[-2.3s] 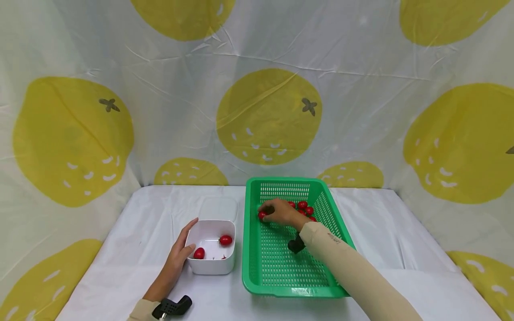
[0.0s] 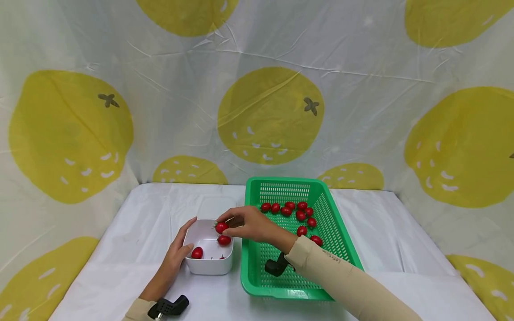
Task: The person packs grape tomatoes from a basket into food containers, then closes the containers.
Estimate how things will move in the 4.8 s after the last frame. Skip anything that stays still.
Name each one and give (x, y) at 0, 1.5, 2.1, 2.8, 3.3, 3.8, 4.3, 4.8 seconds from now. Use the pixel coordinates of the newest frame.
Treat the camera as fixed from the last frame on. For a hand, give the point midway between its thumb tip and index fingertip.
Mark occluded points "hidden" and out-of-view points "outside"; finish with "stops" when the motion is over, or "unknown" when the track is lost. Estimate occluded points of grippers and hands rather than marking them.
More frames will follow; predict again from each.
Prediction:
red grape tomato: (221, 227) (215, 250) stops
right hand: (225, 229) (223, 230) (225, 225) (236, 214) (248, 202) (261, 196) (266, 195) (268, 200)

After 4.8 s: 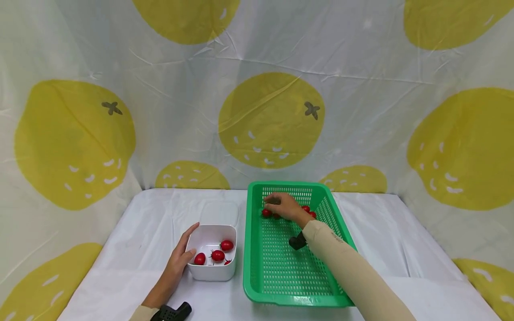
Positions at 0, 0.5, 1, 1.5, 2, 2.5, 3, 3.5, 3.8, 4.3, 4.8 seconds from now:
red grape tomato: (266, 213) (262, 216) (262, 218) (262, 218) (262, 212) (258, 208) (247, 208) (229, 220) (220, 230) (219, 236) (217, 251)
right hand: (270, 204) (268, 214) (266, 220) (266, 220) (265, 216) (262, 210) (252, 211) (233, 223) (224, 233) (222, 238) (223, 239)

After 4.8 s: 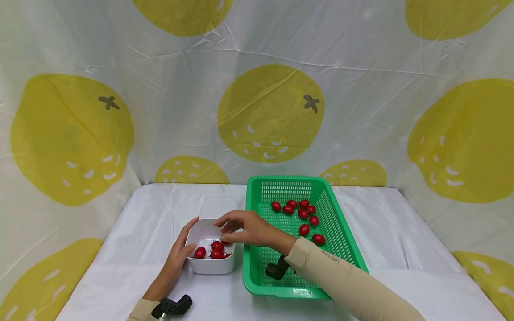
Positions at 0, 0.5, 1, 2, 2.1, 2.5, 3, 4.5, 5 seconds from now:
right hand: (222, 233) (222, 232) (229, 226) (260, 204) (263, 201) (272, 198) (274, 200) (274, 210) (274, 203)

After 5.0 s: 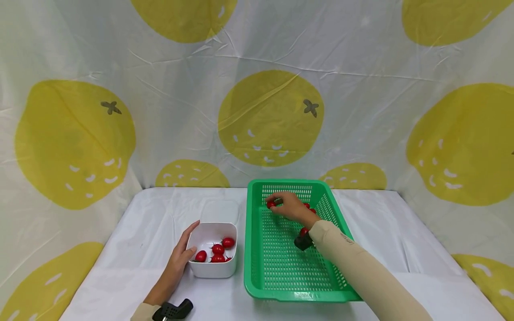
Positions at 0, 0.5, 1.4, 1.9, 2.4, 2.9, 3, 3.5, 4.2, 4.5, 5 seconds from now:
red grape tomato: (271, 205) (270, 204) (238, 215) (228, 225) (228, 230) (228, 252) stops
right hand: (274, 206) (272, 205) (241, 216) (230, 228) (230, 231) (230, 232) (230, 232) (230, 231) (249, 217) (260, 212) (277, 204)

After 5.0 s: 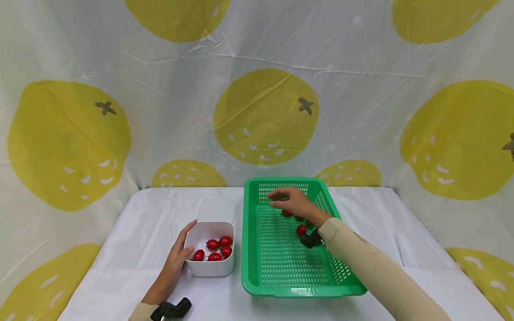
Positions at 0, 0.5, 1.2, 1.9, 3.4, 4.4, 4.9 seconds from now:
red grape tomato: (287, 213) (287, 213) (283, 215) (279, 216) (273, 209) (244, 208) (227, 215)
right hand: (274, 202) (282, 202) (282, 210) (282, 218) (276, 210) (247, 209) (228, 217)

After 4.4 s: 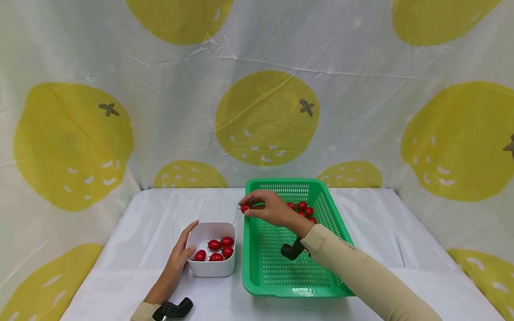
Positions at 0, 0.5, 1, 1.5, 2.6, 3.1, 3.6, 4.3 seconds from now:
red grape tomato: (245, 209) (228, 216) (219, 222) (215, 227) (206, 257) stops
right hand: (248, 209) (230, 217) (221, 224) (218, 228) (221, 227) (245, 213) (271, 200) (313, 193)

